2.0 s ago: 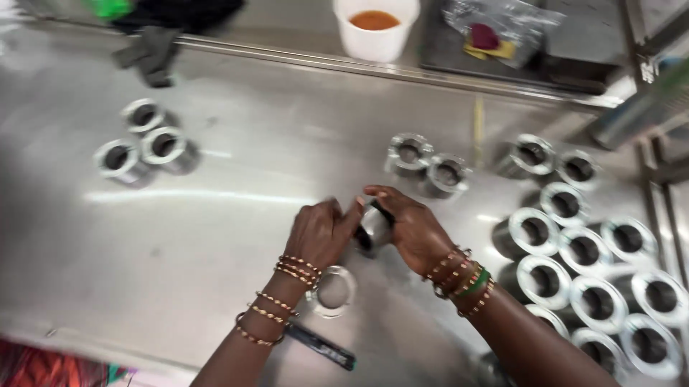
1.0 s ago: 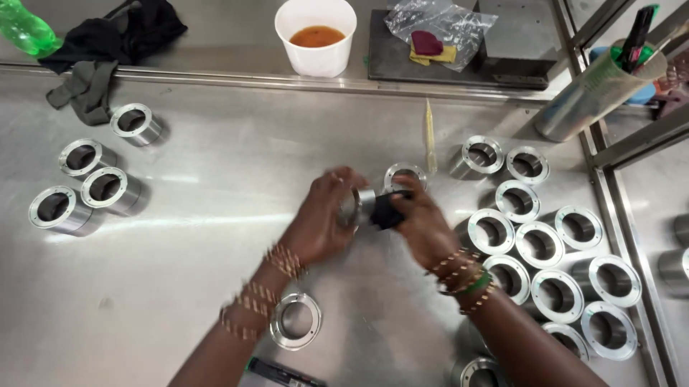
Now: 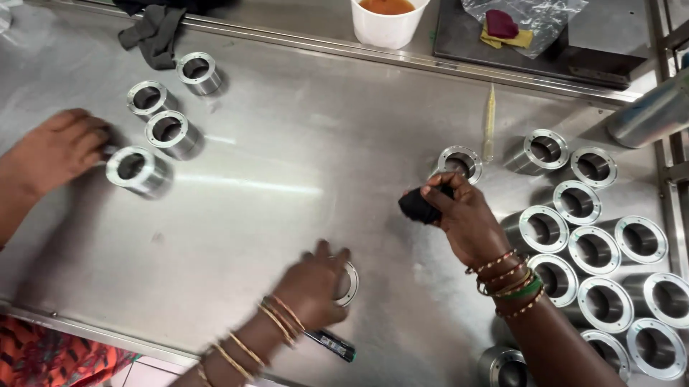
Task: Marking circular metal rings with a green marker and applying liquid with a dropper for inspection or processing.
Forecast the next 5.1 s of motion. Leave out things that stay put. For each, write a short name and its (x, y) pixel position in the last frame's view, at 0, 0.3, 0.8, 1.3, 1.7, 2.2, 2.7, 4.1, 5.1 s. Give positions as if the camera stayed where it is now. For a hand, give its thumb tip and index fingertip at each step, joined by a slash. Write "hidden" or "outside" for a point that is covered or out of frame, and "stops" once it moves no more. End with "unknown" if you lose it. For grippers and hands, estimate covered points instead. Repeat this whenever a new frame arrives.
black cloth: (422, 204) (370, 250) (395, 225) (525, 207) (449, 225) (430, 244) (596, 248) hidden (389, 265)
steel ring: (459, 167) (459, 167) (459, 167) (469, 170) (462, 217) (384, 233) (192, 169) stops
steel ring: (341, 282) (354, 246) (320, 229) (156, 186) (156, 186) (156, 186) hidden hidden hidden
steel ring: (539, 229) (539, 229) (539, 229) (539, 229) (539, 229) (539, 229) (535, 232) (447, 265) (198, 196)
steel ring: (549, 279) (549, 279) (549, 279) (549, 279) (549, 279) (549, 279) (549, 279) (549, 279) (414, 260)
left hand: (340, 310)/(337, 247) (354, 279)/(367, 242) (333, 244)/(313, 207) (460, 201)/(456, 143) (433, 245)/(453, 209) (382, 249)/(367, 213) (495, 254)/(516, 197) (435, 246)/(408, 233) (405, 273)/(404, 245)
right hand: (424, 190)/(425, 185) (373, 227)/(357, 219) (411, 210)/(396, 201) (530, 197)/(539, 180) (454, 197)/(430, 195) (450, 230)/(435, 216) (623, 236)/(622, 231) (456, 235)/(431, 231) (420, 236)/(401, 230)

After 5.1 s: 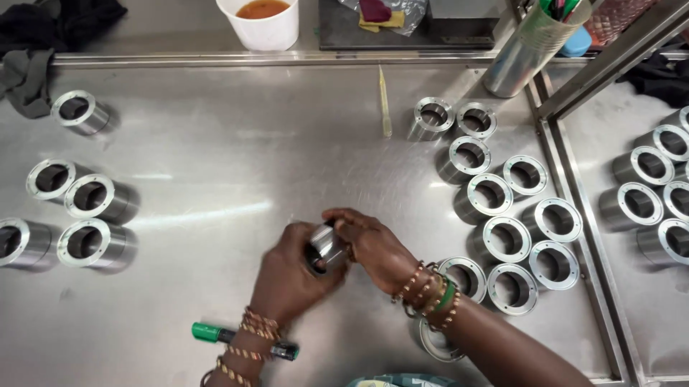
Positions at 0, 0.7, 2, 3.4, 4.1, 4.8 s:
black cloth: (315, 258) (337, 251) (419, 210) (319, 264) (360, 228) (336, 261)
steel ring: (326, 247) (307, 247) (281, 222) (136, 172) stops
steel ring: (461, 281) (461, 281) (461, 281) (330, 257) (123, 228) (123, 228)
steel ring: (466, 157) (466, 157) (466, 157) (466, 157) (351, 222) (351, 249)
left hand: (331, 261)/(323, 235) (311, 243)/(316, 220) (294, 238)/(269, 196) (337, 258)/(311, 232) (348, 259)/(324, 197) (372, 264)/(347, 218)
right hand: (338, 222)/(322, 221) (356, 264)/(329, 233) (436, 216)/(416, 191) (344, 221)/(320, 224) (373, 202)/(361, 192) (362, 217)/(339, 219)

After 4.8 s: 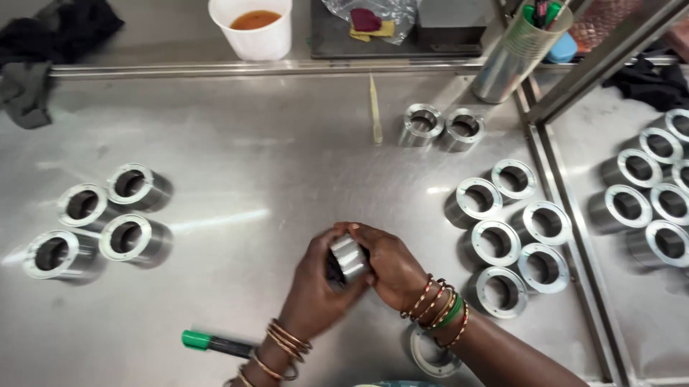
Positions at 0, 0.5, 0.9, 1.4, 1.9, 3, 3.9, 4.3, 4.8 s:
black cloth: (335, 271) (381, 157) (388, 236) (350, 268) (434, 153) (394, 210) (408, 219) (365, 306) (475, 218)
steel ring: (348, 258) (162, 229) stops
steel ring: (421, 124) (416, 133) (349, 253) (367, 250) (227, 171) (198, 180) stops
steel ring: (462, 129) (462, 129) (462, 129) (462, 129) (475, 143) (332, 243) (212, 222) stops
steel ring: (435, 350) (435, 350) (435, 350) (435, 350) (435, 350) hidden (351, 285) (362, 312) (225, 293)
steel ring: (476, 200) (476, 200) (476, 200) (476, 200) (476, 200) (476, 200) (476, 200) (476, 200) (491, 209)
left hand: (369, 273)/(343, 228) (291, 227)/(262, 182) (352, 283)/(342, 226) (373, 254)/(349, 231) (300, 197)/(280, 153) (353, 250)/(330, 214) (333, 268)/(345, 226) (365, 289)/(337, 275) (245, 298)/(217, 255)
right hand: (360, 227)/(337, 229) (385, 139)/(377, 130) (395, 217)/(381, 212) (374, 228)/(352, 225) (443, 130)/(435, 121) (402, 190)/(394, 181) (414, 230)/(397, 216) (377, 251)/(352, 254) (485, 200)/(473, 185)

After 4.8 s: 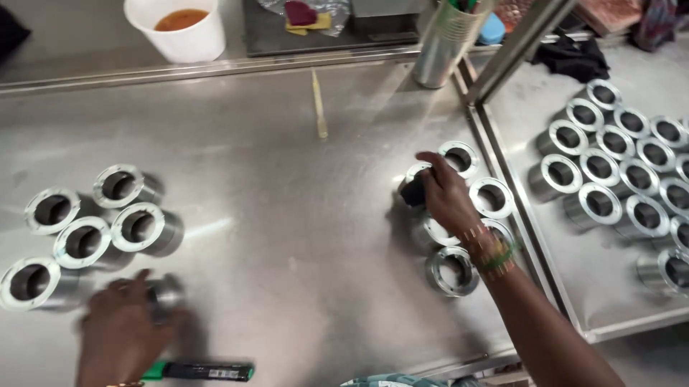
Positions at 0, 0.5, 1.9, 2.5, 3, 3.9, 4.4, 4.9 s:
black cloth: (413, 190) (348, 238) (331, 239) (354, 219) (342, 234) (307, 283) (328, 269) (348, 254)
steel ring: (162, 299) (36, 320) hidden hidden hidden hidden hidden hidden
steel ring: (420, 178) (288, 269) (20, 312) stops
steel ring: (439, 228) (439, 228) (280, 262) (262, 280) (76, 295) stops
steel ring: (456, 160) (456, 160) (456, 160) (456, 160) (314, 230) (277, 294) (132, 306) (140, 286)
left hand: (190, 301)/(152, 261) (302, 294)/(285, 239) (292, 292)/(271, 231) (278, 302)/(253, 246) (329, 271)/(287, 213) (306, 265)/(277, 249) (248, 264)/(228, 228) (343, 274)/(325, 240)
right hand: (420, 172)/(409, 159) (355, 220)/(342, 209) (331, 226)/(322, 214) (382, 200)/(363, 190) (353, 205)/(337, 199) (297, 224)/(277, 232) unknown

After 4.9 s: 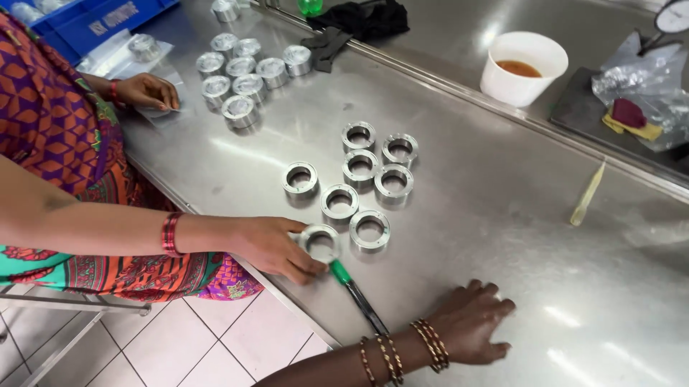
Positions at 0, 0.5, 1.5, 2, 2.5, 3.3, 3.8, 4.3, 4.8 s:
black cloth: (528, 342) (558, 349) (614, 378) (569, 337) (494, 302) (641, 365) outside (600, 366) (489, 345)
steel ring: hidden (503, 348) (512, 246) (456, 186) stops
steel ring: (320, 245) (320, 245) (320, 245) (465, 273) (500, 298) (402, 220) hidden hidden hidden
steel ring: outside outside outside outside hidden hidden outside (506, 322) (521, 348)
left hand: (503, 353)/(505, 311) outside/(502, 318) (508, 272)/(502, 223) (465, 292)/(479, 244) (502, 273)/(472, 256) (416, 235)/(421, 195) unknown
right hand: (646, 379)/(633, 367) (582, 338)/(561, 318) (650, 368)/(636, 346) (607, 332)/(593, 322) (532, 274)/(518, 265) (686, 352)/(661, 332) outside (603, 356)/(601, 335) (544, 332)/(519, 312)

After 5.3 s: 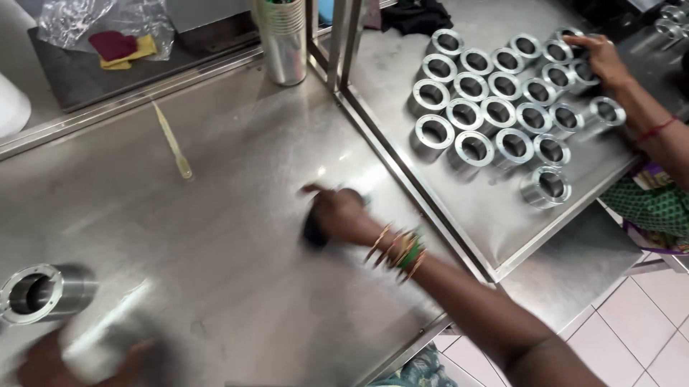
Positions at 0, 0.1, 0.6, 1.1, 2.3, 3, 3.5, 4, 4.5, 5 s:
black cloth: (315, 227) (269, 291) (216, 344) (211, 250) outside hidden hidden hidden hidden hidden
steel ring: (97, 349) (89, 342) (56, 314) (20, 283) hidden hidden hidden hidden hidden hidden
steel ring: (350, 206) (239, 292) (221, 324) (128, 339) outside hidden hidden hidden hidden hidden
bunch of three steel rings: hidden hidden hidden hidden hidden (432, 157) (420, 147) (452, 140) (270, 254) (250, 256)
left hand: (214, 329)/(157, 288) (254, 323)/(198, 270) (240, 327)/(208, 309) (160, 350)/(101, 317) outside unknown
right hand: (320, 207)/(305, 196) (269, 254)/(253, 246) (225, 294)/(210, 299) (201, 232)/(192, 220) outside (434, 160)/(446, 131) (420, 139)/(430, 142) (443, 141)/(446, 140) (295, 243)/(282, 229) (373, 87)/(378, 84)

